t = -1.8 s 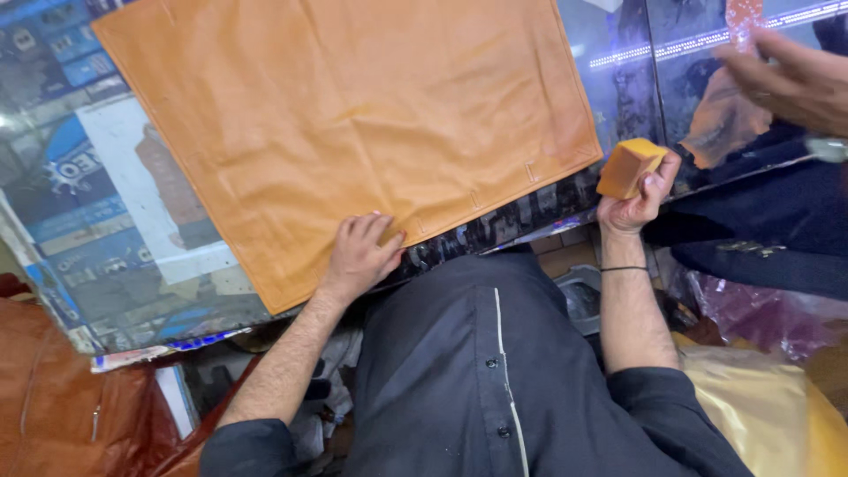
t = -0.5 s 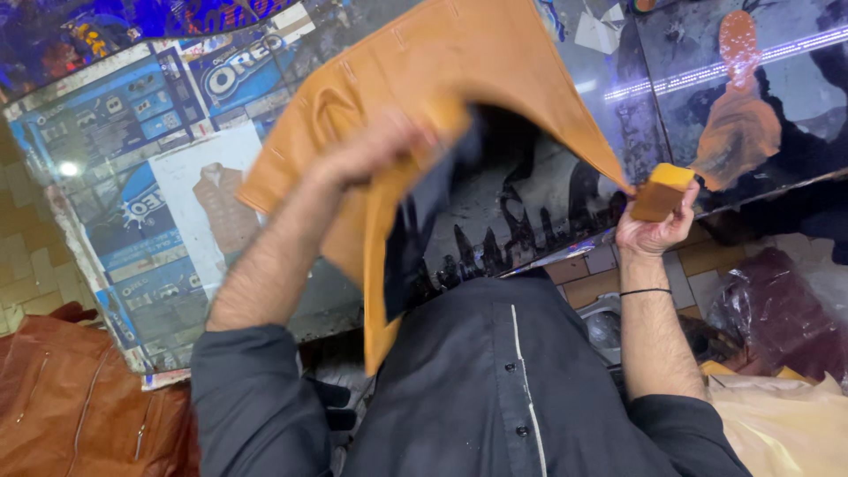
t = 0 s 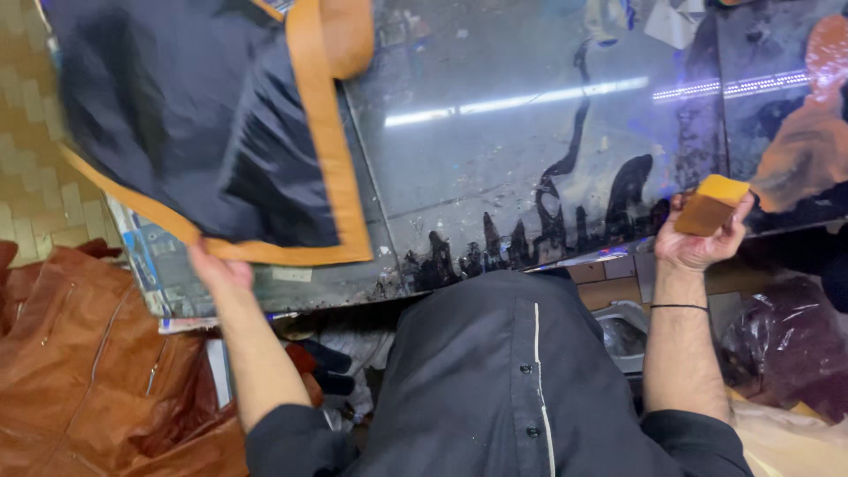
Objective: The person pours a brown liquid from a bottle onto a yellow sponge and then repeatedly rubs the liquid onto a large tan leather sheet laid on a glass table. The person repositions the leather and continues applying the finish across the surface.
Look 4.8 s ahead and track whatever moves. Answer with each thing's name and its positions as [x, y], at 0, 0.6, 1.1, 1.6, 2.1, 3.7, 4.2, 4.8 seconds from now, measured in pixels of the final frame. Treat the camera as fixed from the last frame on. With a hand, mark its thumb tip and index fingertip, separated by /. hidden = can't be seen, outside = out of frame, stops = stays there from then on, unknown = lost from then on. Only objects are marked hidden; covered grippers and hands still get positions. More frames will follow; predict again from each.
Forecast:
tan leather panel with dark lining: [219, 113] [252, 157] [255, 158] [316, 134] [396, 101] hidden [449, 104] [464, 79]
yellow sponge: [710, 205] [733, 192] [690, 206] outside [825, 128] [828, 158] [806, 159] [695, 99]
left hand: [180, 229]/[192, 205] [395, 157]/[360, 161] [368, 102]/[366, 121] unknown
right hand: [742, 214]/[743, 184] [768, 200]/[769, 165] [716, 215]/[718, 186] [845, 177]/outside [815, 136]/[830, 120] [823, 172]/[827, 148] [794, 167]/[818, 146] [685, 110]/[699, 83]

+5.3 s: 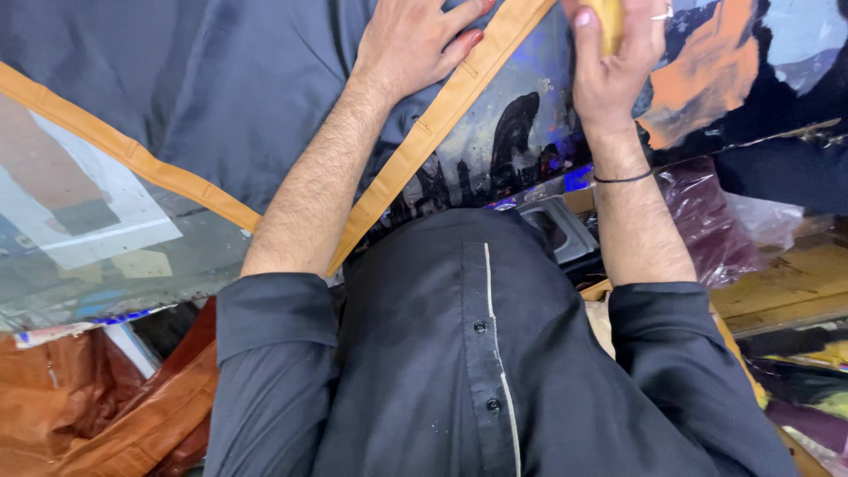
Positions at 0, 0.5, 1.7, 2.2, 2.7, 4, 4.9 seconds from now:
tan leather panel with dark lining: [252, 40] [252, 40] hidden hidden outside [263, 106] [295, 48]
yellow sponge: [603, 20] [613, 24] [618, 19] [611, 18] [617, 13] outside outside
right hand: [586, 13]/outside [628, 27]/outside [648, 6]/outside [635, 18]/outside [647, 14]/outside outside outside

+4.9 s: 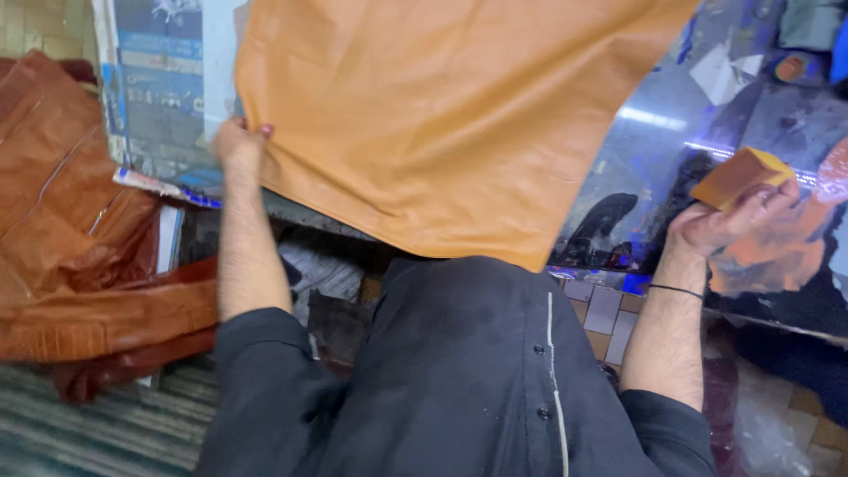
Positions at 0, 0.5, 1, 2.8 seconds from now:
tan leather panel with dark lining: [444, 99] hidden hidden [426, 64]
yellow sponge: [739, 180] [738, 184] [735, 178] [719, 221]
right hand: [774, 190]/[796, 162] [770, 194]/[790, 170] [766, 185]/[782, 164] [763, 235]/[793, 217]

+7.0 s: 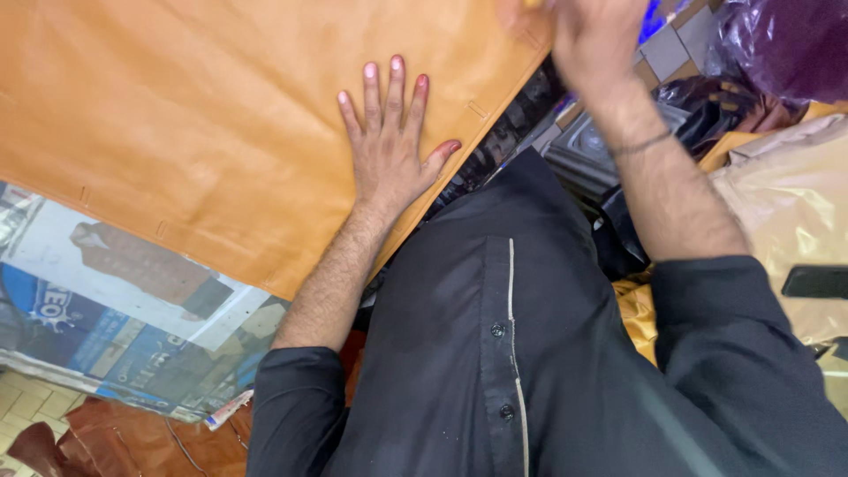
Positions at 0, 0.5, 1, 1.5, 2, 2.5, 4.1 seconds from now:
yellow sponge: hidden [529, 57] outside outside outside outside outside
left hand: [459, 146]/[420, 74] [458, 144]/[420, 74] [460, 144]/[424, 72] [410, 152]/[385, 110] [370, 161]/[329, 130] [375, 153]/[335, 134] [197, 138]/[149, 110]

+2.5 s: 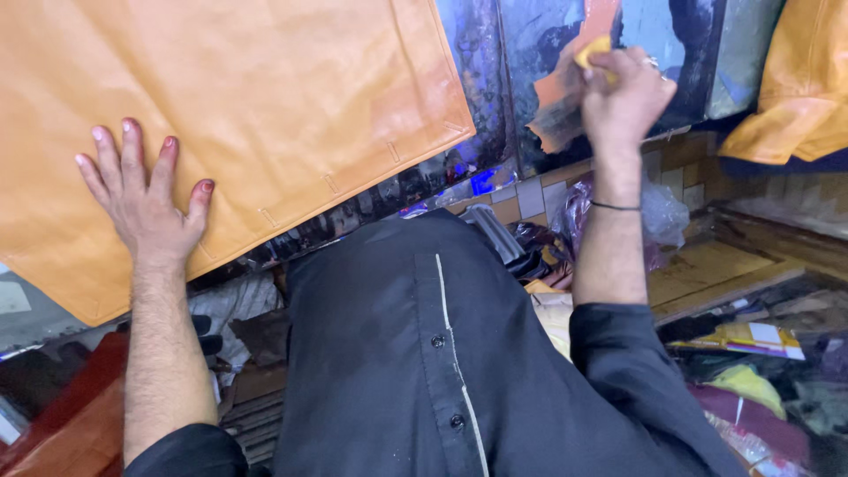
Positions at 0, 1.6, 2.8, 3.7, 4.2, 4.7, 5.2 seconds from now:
yellow sponge: [595, 57] [402, 53] hidden hidden [369, 131] [383, 125] [397, 119]
left hand: [210, 183]/[175, 147] outside [181, 138]/[152, 81] [257, 183]/[235, 130] [258, 183]/[235, 129] [259, 183]/[237, 129] [252, 182]/[227, 129]
right hand: [604, 63]/[611, 53] [433, 64]/[430, 57] [386, 91]/[382, 91] unknown

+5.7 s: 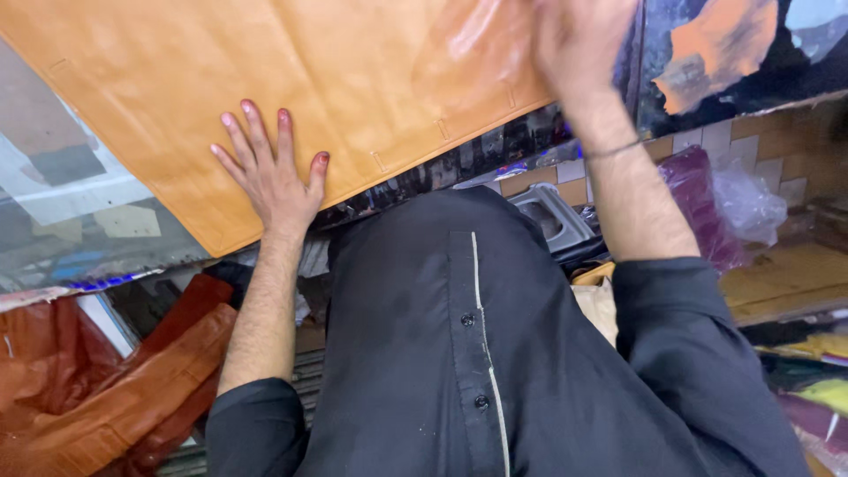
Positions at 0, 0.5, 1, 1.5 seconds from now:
yellow sponge: [516, 85] [460, 120] [510, 119] outside
left hand: [323, 154]/[282, 110] [306, 162]/[266, 116] [310, 161]/[267, 117] [301, 162]/[263, 118]
right hand: [528, 20]/[527, 6] [483, 119]/[465, 123] [528, 129]/[514, 123] outside

